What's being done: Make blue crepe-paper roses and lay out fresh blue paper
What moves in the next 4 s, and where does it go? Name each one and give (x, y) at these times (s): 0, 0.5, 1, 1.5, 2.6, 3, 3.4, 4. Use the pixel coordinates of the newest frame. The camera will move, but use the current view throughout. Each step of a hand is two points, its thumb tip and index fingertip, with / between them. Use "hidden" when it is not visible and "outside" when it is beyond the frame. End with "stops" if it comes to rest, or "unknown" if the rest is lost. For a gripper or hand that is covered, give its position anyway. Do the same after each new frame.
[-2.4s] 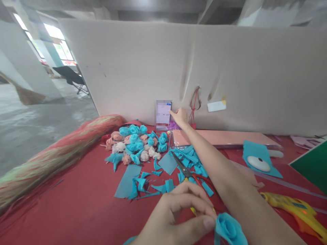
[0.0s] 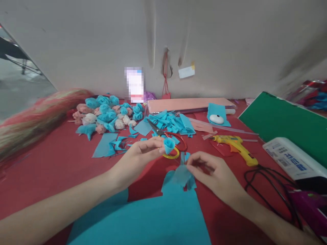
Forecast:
blue crepe-paper rose: (169, 145) (176, 161) (172, 139) (205, 133) hidden (197, 214) (197, 214) (192, 182)
round blue paper petal: (182, 175) (187, 161) (182, 153) (204, 118) (235, 162) (236, 187) (232, 185) (214, 141)
left hand: (166, 149)/(171, 151) (176, 162)/(180, 168) (169, 144)/(178, 146) (191, 139)/(201, 140) unknown
right hand: (189, 165)/(189, 170) (191, 151)/(193, 156) (191, 171)/(188, 177) (196, 145)/(197, 145) (196, 172)/(206, 190) (190, 190)/(191, 179) (188, 185)/(197, 182) (211, 151)/(208, 161)

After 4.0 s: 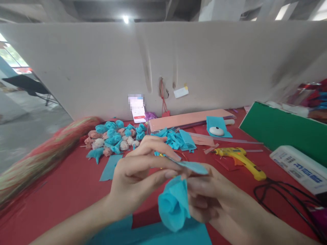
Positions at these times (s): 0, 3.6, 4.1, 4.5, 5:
blue crepe-paper rose: (174, 204) (158, 220) (157, 223) (163, 223) (179, 171)
right hand: (185, 177)/(190, 184) (182, 224)/(180, 213) (176, 231)/(190, 212) (167, 216)/(172, 216) (175, 183)/(183, 186)

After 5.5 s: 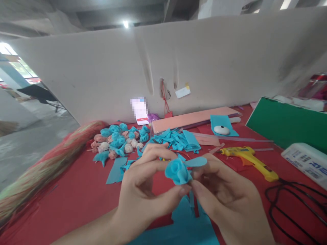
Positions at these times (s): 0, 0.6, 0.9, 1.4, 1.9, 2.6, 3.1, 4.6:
blue crepe-paper rose: (178, 171) (175, 172) (183, 173) (189, 195) (188, 176) (174, 204) (173, 204) (198, 192)
round blue paper petal: (195, 162) (194, 164) (192, 159) (196, 172) (177, 153) (207, 204) (204, 204) (192, 174)
left hand: (191, 183)/(187, 185) (175, 175)/(185, 180) (180, 178)/(187, 175) (174, 191)/(186, 191) (156, 163)/(175, 161) (172, 204)/(174, 217) (194, 210)/(173, 222) (180, 179)/(183, 185)
right hand: (188, 182)/(192, 184) (186, 179)/(186, 184) (185, 177)/(186, 181) (186, 185)/(179, 184) (186, 184)/(184, 180) (182, 208)/(189, 202) (179, 194)/(192, 207) (215, 195)/(214, 194)

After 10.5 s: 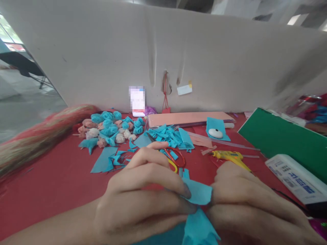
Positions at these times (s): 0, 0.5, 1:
left hand: (192, 214)/(185, 212) (189, 208)/(189, 206) (198, 213)/(190, 208)
right hand: (204, 217)/(209, 228) (226, 203)/(218, 236) (216, 221)/(211, 225)

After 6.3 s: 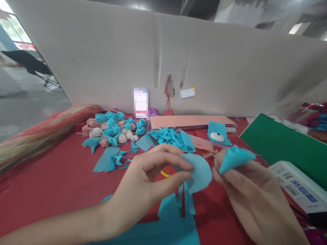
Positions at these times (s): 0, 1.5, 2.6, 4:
blue crepe-paper rose: (236, 158) (205, 175) (208, 184) (208, 169)
left hand: (187, 175)/(194, 174) (192, 175)/(190, 173) (195, 182)/(193, 172) (193, 183)/(193, 171)
right hand: (217, 167)/(221, 171) (197, 183)/(199, 177) (201, 182)/(203, 179) (199, 179)/(202, 172)

